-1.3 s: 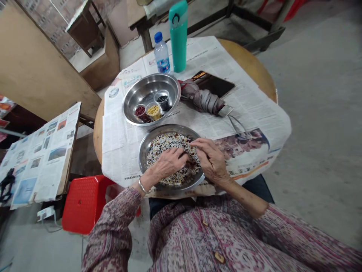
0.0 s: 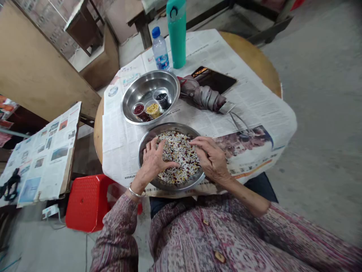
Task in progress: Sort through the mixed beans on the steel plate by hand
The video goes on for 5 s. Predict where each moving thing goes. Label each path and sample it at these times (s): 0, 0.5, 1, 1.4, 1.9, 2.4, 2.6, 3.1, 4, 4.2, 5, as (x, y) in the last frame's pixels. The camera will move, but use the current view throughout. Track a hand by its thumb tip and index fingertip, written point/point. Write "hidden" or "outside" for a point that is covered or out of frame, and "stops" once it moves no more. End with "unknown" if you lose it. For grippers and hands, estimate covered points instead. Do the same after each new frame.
left hand: (178, 163)/(167, 142) (191, 169)/(198, 162) (171, 146)/(172, 146) (180, 179)/(185, 162) (173, 150)/(173, 144) (177, 141)/(179, 138) (168, 145)/(164, 142) (176, 157)/(183, 152) (189, 171)/(196, 165) (175, 151)/(181, 147) (176, 150)/(180, 145)

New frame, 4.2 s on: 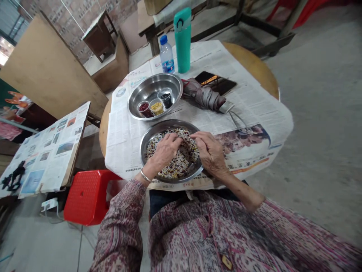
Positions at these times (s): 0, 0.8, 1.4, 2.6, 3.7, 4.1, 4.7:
left hand: (176, 146)/(182, 143) (177, 145)/(181, 140) (182, 163)/(184, 156) (194, 156)/(191, 136) (176, 147)/(170, 132) (183, 136)/(180, 132) (170, 152)/(168, 147)

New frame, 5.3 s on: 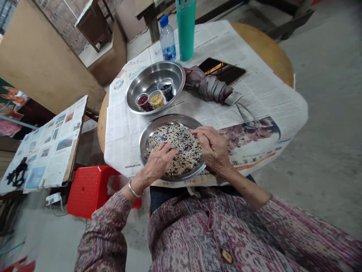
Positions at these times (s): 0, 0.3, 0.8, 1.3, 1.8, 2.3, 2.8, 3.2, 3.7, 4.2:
left hand: (173, 155)/(178, 153) (174, 147)/(173, 136) (171, 154)/(176, 156) (168, 156)/(171, 155) (186, 150)/(189, 143) (164, 147)/(162, 140) (183, 160)/(185, 158) (174, 142)/(181, 140) (171, 151)/(174, 153) (150, 99)/(154, 99)

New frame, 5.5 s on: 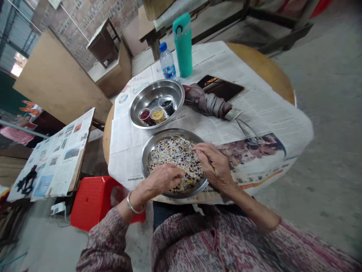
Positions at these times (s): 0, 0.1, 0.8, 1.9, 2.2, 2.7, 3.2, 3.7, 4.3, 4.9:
mixed beans and grains: (175, 161) (175, 162) (175, 165) (174, 167) (171, 167) (168, 167) (170, 166) stops
left hand: (177, 176)/(179, 179) (178, 179)/(180, 182) (195, 166)/(193, 160) (149, 153)/(150, 149) stops
right hand: (198, 152)/(190, 152) (197, 153)/(190, 152) (198, 152)/(190, 152) (191, 159)/(187, 158) (185, 165)/(180, 158) (169, 173)/(165, 174) (181, 188)/(179, 195) (161, 161)/(158, 154) (170, 154)/(168, 150) (189, 178)/(194, 182)

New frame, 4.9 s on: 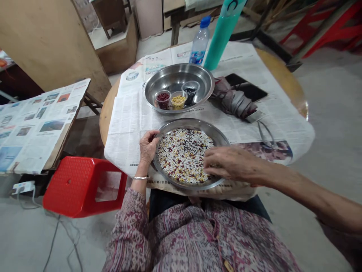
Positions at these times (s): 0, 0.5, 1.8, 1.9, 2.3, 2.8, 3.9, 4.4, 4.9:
left hand: (158, 139)/(159, 134) (156, 139)/(157, 134) (166, 142)/(166, 136) (180, 154)/(175, 138) (199, 163)/(202, 155) (180, 164)/(184, 163) (191, 158)/(197, 159) (191, 151)/(196, 149) (163, 143)/(169, 145)
right hand: (202, 169)/(205, 173) (173, 158)/(167, 156) (206, 158)/(200, 159) (208, 157)/(203, 158) (217, 158)/(209, 149) (216, 158)/(208, 150) (221, 156)/(210, 147) stops

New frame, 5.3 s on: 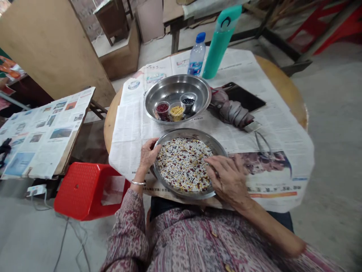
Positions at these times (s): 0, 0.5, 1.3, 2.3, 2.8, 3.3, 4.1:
right hand: (206, 167)/(201, 160) (184, 164)/(183, 157) (194, 180)/(189, 184) (164, 175)/(162, 175) (201, 171)/(197, 171) (208, 176)/(207, 175) (212, 169)/(207, 165)

